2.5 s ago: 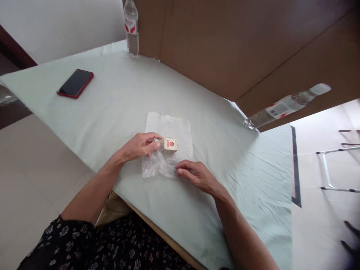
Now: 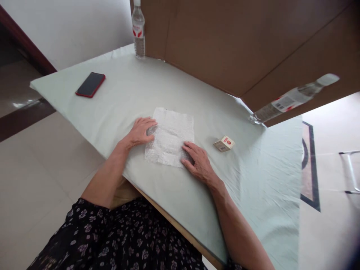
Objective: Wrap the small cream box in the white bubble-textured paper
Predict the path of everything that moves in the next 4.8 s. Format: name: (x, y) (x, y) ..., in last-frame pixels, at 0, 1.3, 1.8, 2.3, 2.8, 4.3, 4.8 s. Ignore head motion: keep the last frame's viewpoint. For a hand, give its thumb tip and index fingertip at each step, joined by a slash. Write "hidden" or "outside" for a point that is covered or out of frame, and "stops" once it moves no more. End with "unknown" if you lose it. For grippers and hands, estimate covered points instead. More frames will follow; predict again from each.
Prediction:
small cream box with red logo: (224, 144) (221, 144) (173, 139) (174, 139) (172, 138) (175, 137) (173, 144)
white bubble-textured wrapping sheet: (170, 138) (170, 138) (170, 138) (170, 138) (170, 138) (177, 127) (175, 131)
left hand: (152, 135)/(158, 124) (158, 140)/(165, 130) (158, 141)/(165, 129) (157, 141)/(165, 129) (153, 138)/(159, 130) (170, 137)/(169, 137) (172, 140)/(170, 143)
right hand: (182, 159)/(180, 146) (214, 144)/(225, 136) (173, 145)/(174, 132) (174, 146)/(173, 131) (174, 147)/(175, 130) (181, 134)/(182, 138) (180, 140)/(181, 143)

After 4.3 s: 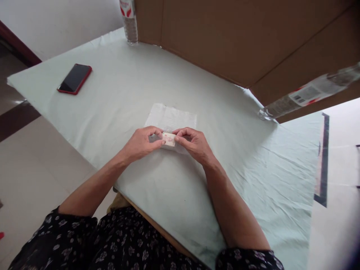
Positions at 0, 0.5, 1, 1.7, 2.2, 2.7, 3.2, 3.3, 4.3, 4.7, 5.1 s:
small cream box with red logo: (168, 140) (166, 148) (167, 149) (167, 150) hidden hidden hidden hidden hidden (169, 151) (172, 153)
white bubble-textured wrapping sheet: (171, 127) (169, 132) (168, 133) (168, 133) (167, 134) (167, 133) (168, 132) (168, 131) (174, 133) (177, 138) (177, 137)
left hand: (162, 140)/(162, 140) (164, 144)/(163, 147) (165, 144)/(163, 147) (164, 144)/(162, 147) (147, 146)/(149, 136) (144, 149)/(137, 140) (153, 147)/(142, 149) (153, 147)/(143, 148) (160, 151)/(168, 151) (163, 150)/(168, 150) (165, 151)/(169, 150)
right hand: (175, 137)/(177, 140) (174, 144)/(176, 147) (175, 144)/(177, 148) (177, 150)/(173, 149) (166, 155)/(161, 150) (166, 152)/(160, 149) (165, 151)/(161, 151) (165, 150)/(161, 151) (168, 158)/(162, 149) (193, 158)/(199, 149) (180, 147)/(195, 132)

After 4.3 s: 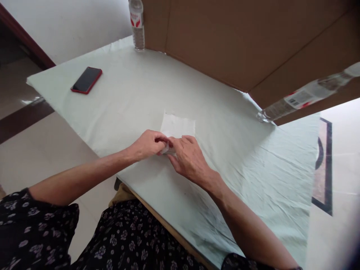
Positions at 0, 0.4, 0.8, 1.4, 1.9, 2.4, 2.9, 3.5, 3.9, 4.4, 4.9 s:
left hand: (164, 146)/(170, 146) (166, 146)/(170, 146) (168, 147)/(171, 146) (169, 148)/(174, 149) (169, 149)/(176, 149) (169, 150)/(179, 141) (173, 146)/(173, 144) (172, 147)/(174, 138) (172, 147)/(176, 135) (172, 147)/(180, 135) (173, 147)/(181, 134)
right hand: (171, 154)/(166, 145) (194, 155)/(200, 148) (182, 144)/(196, 131) (182, 142)/(195, 132) (179, 141)/(189, 130) (178, 140)/(185, 130) (177, 154)/(179, 132) (185, 137)/(188, 129) (177, 126)/(184, 119) (182, 119)/(181, 120) (176, 124)/(182, 116)

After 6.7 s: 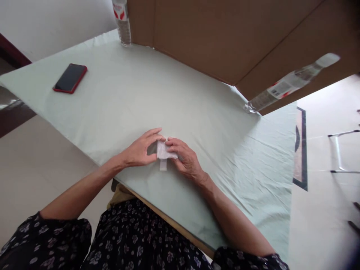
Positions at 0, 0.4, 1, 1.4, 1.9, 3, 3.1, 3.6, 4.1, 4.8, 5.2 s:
small cream box with red logo: hidden hidden (169, 142) (169, 142) (168, 144) (169, 146) (169, 146) (168, 144) (164, 143) (175, 138) (174, 137)
white bubble-textured wrapping sheet: (164, 151) (170, 145) (170, 135) (169, 135) (169, 138) (169, 139) (169, 140) (168, 143) (164, 142) (174, 138) (174, 137)
left hand: (157, 152)/(165, 140) (165, 145)/(166, 138) (168, 139)/(171, 126) (167, 140)/(167, 121) (167, 142)/(168, 122) (168, 141)/(168, 123) (168, 140)/(169, 124) (169, 137)/(170, 137) (166, 135)/(169, 136) (162, 128)/(164, 120) (166, 141)/(168, 121)
right hand: (169, 154)/(164, 153) (172, 144)/(168, 142) (166, 140)/(175, 124) (168, 143)/(176, 124) (166, 145)/(171, 124) (172, 124)/(174, 117) (172, 126)/(174, 120) (173, 136)/(171, 138) (171, 148)/(168, 142) (171, 146)/(177, 126) (172, 145)/(178, 125)

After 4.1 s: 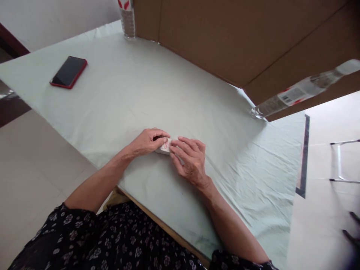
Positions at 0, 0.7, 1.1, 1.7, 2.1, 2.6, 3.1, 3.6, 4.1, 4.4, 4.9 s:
small cream box with red logo: (165, 146) (177, 141) (176, 141) (175, 142) (172, 141) (176, 144) (177, 154) (177, 156) (176, 152) (175, 151) (176, 140)
white bubble-textured wrapping sheet: (165, 146) (175, 141) (175, 141) (175, 142) (172, 141) (175, 141) (179, 144) (179, 143) (182, 139) (179, 139) (176, 129)
left hand: (167, 139)/(171, 139) (164, 131)/(167, 123) (167, 145)/(171, 123) (166, 143)/(171, 123) (168, 146)/(174, 127) (168, 148)/(176, 123) (166, 144)/(171, 129) (169, 146)/(178, 132) (170, 137)/(164, 131) (164, 140)/(160, 140) (150, 123)/(150, 120)
right hand: (172, 152)/(169, 146) (172, 150)/(179, 129) (174, 149)/(181, 128) (181, 146)/(184, 133) (178, 141)/(176, 139) (185, 126)/(180, 129) (188, 106)/(184, 111) (179, 136)/(186, 135) (195, 129)/(195, 134) (193, 128)/(192, 133) (202, 130)/(202, 124)

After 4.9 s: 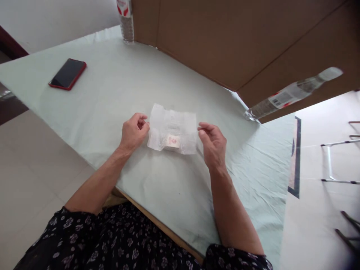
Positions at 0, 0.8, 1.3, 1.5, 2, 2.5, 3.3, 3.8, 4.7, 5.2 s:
small cream box with red logo: (173, 141) (172, 143) (218, 146) (219, 147) (219, 147) (219, 147) (219, 147) (204, 141) (170, 143) (170, 143)
white bubble-textured wrapping sheet: (173, 130) (169, 142) stops
left hand: (147, 125)/(148, 121) (161, 147)/(167, 135) (165, 158)/(168, 132) (165, 158)/(168, 132) (161, 144)/(157, 127) (155, 148)/(155, 127) (151, 147)/(162, 132) (153, 147)/(162, 134) (152, 147)/(161, 133) (153, 142)/(162, 130)
right hand: (197, 131)/(197, 126) (176, 151)/(176, 140) (214, 147)/(222, 138) (202, 146)/(207, 137) (173, 139)/(175, 129) (178, 138)/(178, 128) (190, 136)/(191, 126) (199, 145)/(205, 132) (170, 148)/(169, 137) (173, 169)/(173, 157)

